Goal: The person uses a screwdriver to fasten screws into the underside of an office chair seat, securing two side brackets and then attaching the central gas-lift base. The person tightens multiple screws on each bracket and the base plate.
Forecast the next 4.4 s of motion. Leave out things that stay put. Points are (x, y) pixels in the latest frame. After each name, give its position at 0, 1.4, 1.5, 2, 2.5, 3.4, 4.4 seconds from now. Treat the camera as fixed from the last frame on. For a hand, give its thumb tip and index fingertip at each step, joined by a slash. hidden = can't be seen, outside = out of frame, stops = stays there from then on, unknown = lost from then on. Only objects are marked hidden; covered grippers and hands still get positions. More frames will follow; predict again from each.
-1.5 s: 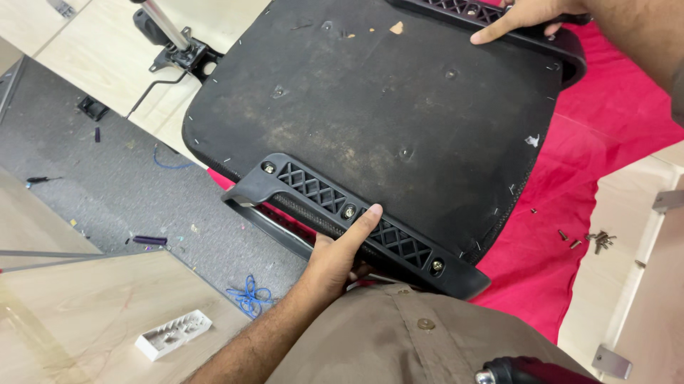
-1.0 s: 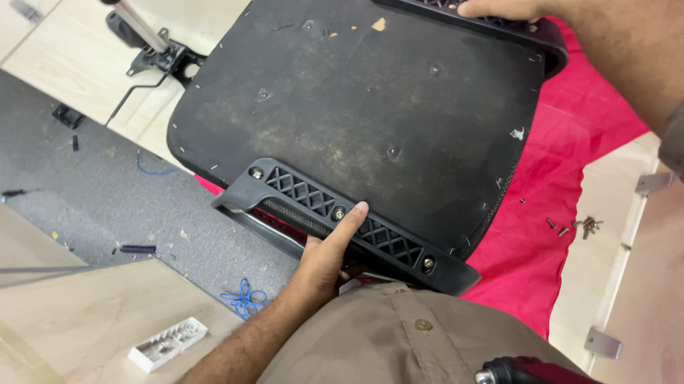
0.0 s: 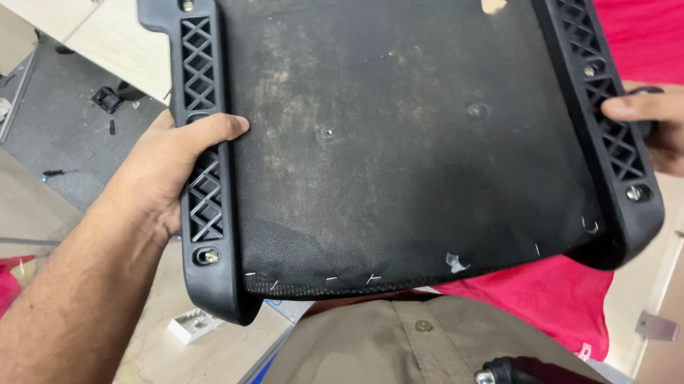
black chair seat with armrests: (398, 80) (475, 101) (474, 101) (445, 41) (415, 54) stops
black-handled screwdriver: (644, 112) (591, 299) (591, 309) (683, 191) outside outside outside
left hand: (238, 125)/(229, 107) (378, 68)/(365, 70) (378, 61)/(364, 68) (373, 46)/(369, 72) (392, 36)/(390, 79) (399, 37)/(393, 78) outside
right hand: (612, 110)/(578, 113) (604, 231)/(575, 243) (607, 233)/(580, 249) outside outside outside outside

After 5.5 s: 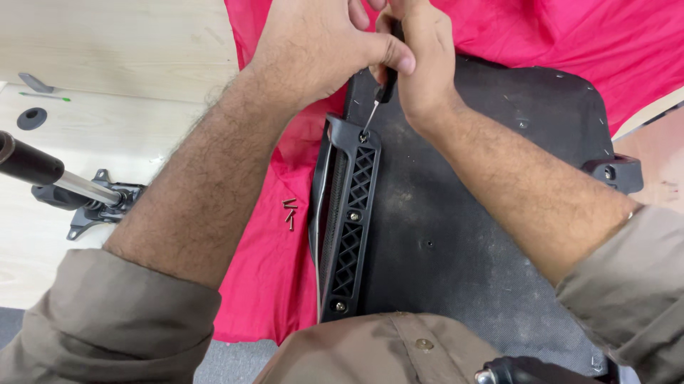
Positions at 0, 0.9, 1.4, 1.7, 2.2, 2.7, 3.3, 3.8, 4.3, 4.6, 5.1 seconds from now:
black chair seat with armrests: (479, 208) (479, 208) (479, 208) (479, 208) (479, 208) (479, 208) (479, 208) (479, 208) (461, 196) (454, 192) (462, 195)
black-handled screwdriver: (387, 81) (415, 131) (399, 154) (378, 164) (395, 156) (379, 153) (357, 152) (347, 150) (396, 156) (376, 222) (370, 245)
left hand: (406, 66)/(368, 44) (337, 179)/(322, 171) (359, 213)/(337, 212) (361, 213)/(334, 210) (355, 206)/(329, 190) (306, 35)/(364, 74) (329, 42)/(381, 98) (313, 225)/(305, 238) (316, 234)/(312, 247) (318, 226)/(310, 238) (329, 221)/(317, 237)
right hand: (405, 3)/(378, 34) (424, 85)/(427, 79) (408, 114)/(402, 107) (375, 170)/(364, 134) (378, 153)/(380, 143) (328, 95)/(382, 159) (355, 98)/(333, 134) (349, 130)/(328, 126) (404, 148)/(404, 114) (387, 215)/(385, 177) (374, 250)/(373, 210)

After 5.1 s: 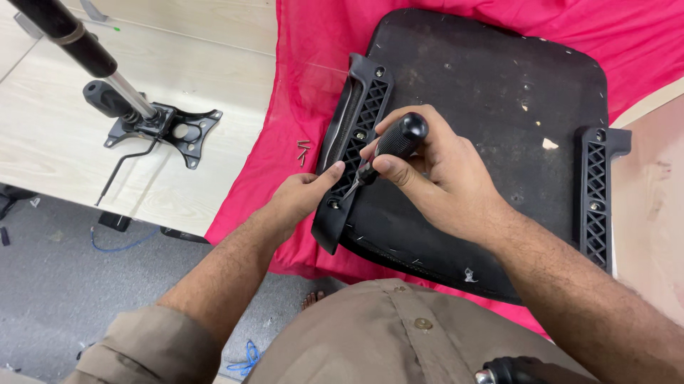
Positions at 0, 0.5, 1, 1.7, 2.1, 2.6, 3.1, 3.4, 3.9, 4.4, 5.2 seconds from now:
black-handled screwdriver: (379, 160) (352, 157) (333, 153) (338, 155) (322, 155) (314, 162) (325, 142) (308, 151) (321, 152) (323, 163) (335, 164)
left hand: (340, 165)/(325, 187) (340, 166)/(327, 184) (339, 166)/(329, 182) (339, 163)/(323, 182) (341, 158)/(340, 179) (340, 168)/(347, 182) (348, 160)/(343, 180) (347, 165)/(347, 180) (346, 150)/(348, 173) (348, 159)/(354, 178) (348, 149)/(347, 172)
right hand: (383, 161)/(387, 130) (350, 172)/(335, 141) (309, 172)/(340, 140) (347, 107)/(326, 149) (310, 124)/(297, 133) (278, 77)/(256, 111) (297, 141)/(265, 142) (260, 90)/(290, 146) (314, 91)/(307, 140) (289, 154)/(317, 171) (334, 114)/(322, 151)

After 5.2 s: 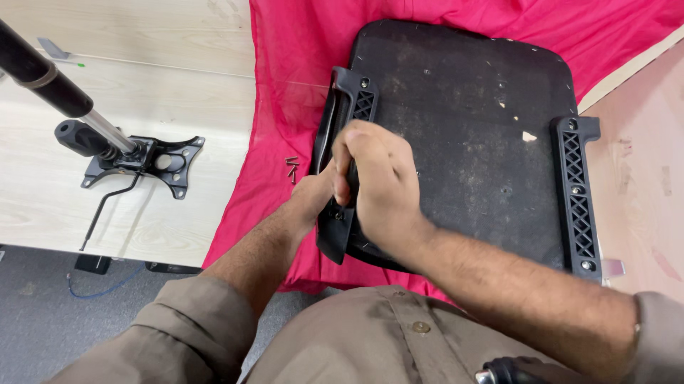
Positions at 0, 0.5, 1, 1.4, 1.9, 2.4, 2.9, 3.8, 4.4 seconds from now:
black-handled screwdriver: (351, 183) (310, 178) (364, 171) (403, 166) outside (654, 93) (634, 86) (632, 82) (623, 87)
left hand: (341, 161)/(342, 183) (326, 147)/(339, 169) (321, 144)/(335, 169) (346, 151)/(325, 175) (338, 153)/(300, 159) (530, 175)/(515, 151) (559, 178)/(531, 127) stops
right hand: (344, 136)/(337, 173) (272, 196)/(258, 214) (302, 122)/(317, 185) (427, 76)/(434, 129) outside outside outside (652, 14)/(631, 50) outside/(655, 52)

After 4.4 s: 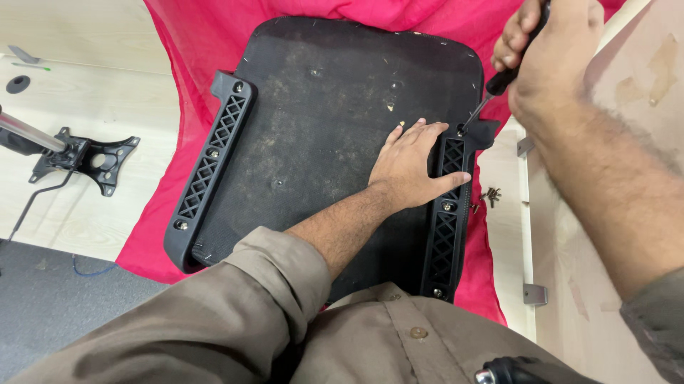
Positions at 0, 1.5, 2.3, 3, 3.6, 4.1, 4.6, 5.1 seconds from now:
black chair seat with armrests: (341, 158) (342, 149) (336, 144) (335, 144) (336, 143) (339, 142) (336, 142) (327, 140)
black-handled screwdriver: (506, 75) (505, 154) (491, 149) (492, 148) (478, 154) (482, 151) (539, 186) (499, 242)
left hand: (465, 182)/(442, 124) (340, 269)/(361, 302) (363, 270)/(378, 287) (364, 270)/(377, 287) (364, 269)/(370, 289) (365, 270)/(370, 288) (367, 265)/(373, 279) (367, 263)/(378, 271)
right hand: outside/(530, 34) (561, 80)/(544, 136) (539, 77)/(527, 130) (540, 75)/(529, 127) (478, 123)/(448, 144) (522, 69)/(488, 80) (646, 91)/(600, 154) (578, 168)/(551, 223)

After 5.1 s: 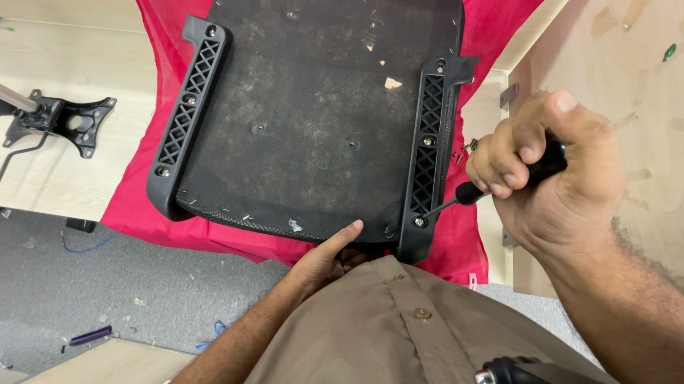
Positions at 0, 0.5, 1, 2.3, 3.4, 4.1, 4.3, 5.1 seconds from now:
black chair seat with armrests: (317, 101) (322, 100) (321, 100) (331, 113) (276, 109) (262, 92) stops
black-handled screwdriver: (486, 186) (481, 190) (478, 188) (526, 195) (492, 208) (321, 160) (325, 161) (337, 164)
gas-lift cylinder with mounting plate: (43, 113) (43, 113) (43, 113) (43, 113) (43, 113) (43, 113) (42, 121) outside
left hand: (357, 224)/(368, 235) (358, 224)/(366, 238) (358, 223)/(369, 236) (369, 254)/(360, 271) (216, 145)/(204, 144) outside outside (10, 44)/(10, 55)
right hand: (569, 101)/(539, 165) (558, 108)/(533, 165) (548, 109)/(524, 169) (472, 167)/(486, 175) (443, 150)/(469, 180) (292, 131)/(316, 96) (301, 132)/(328, 101) (312, 138)/(345, 103)

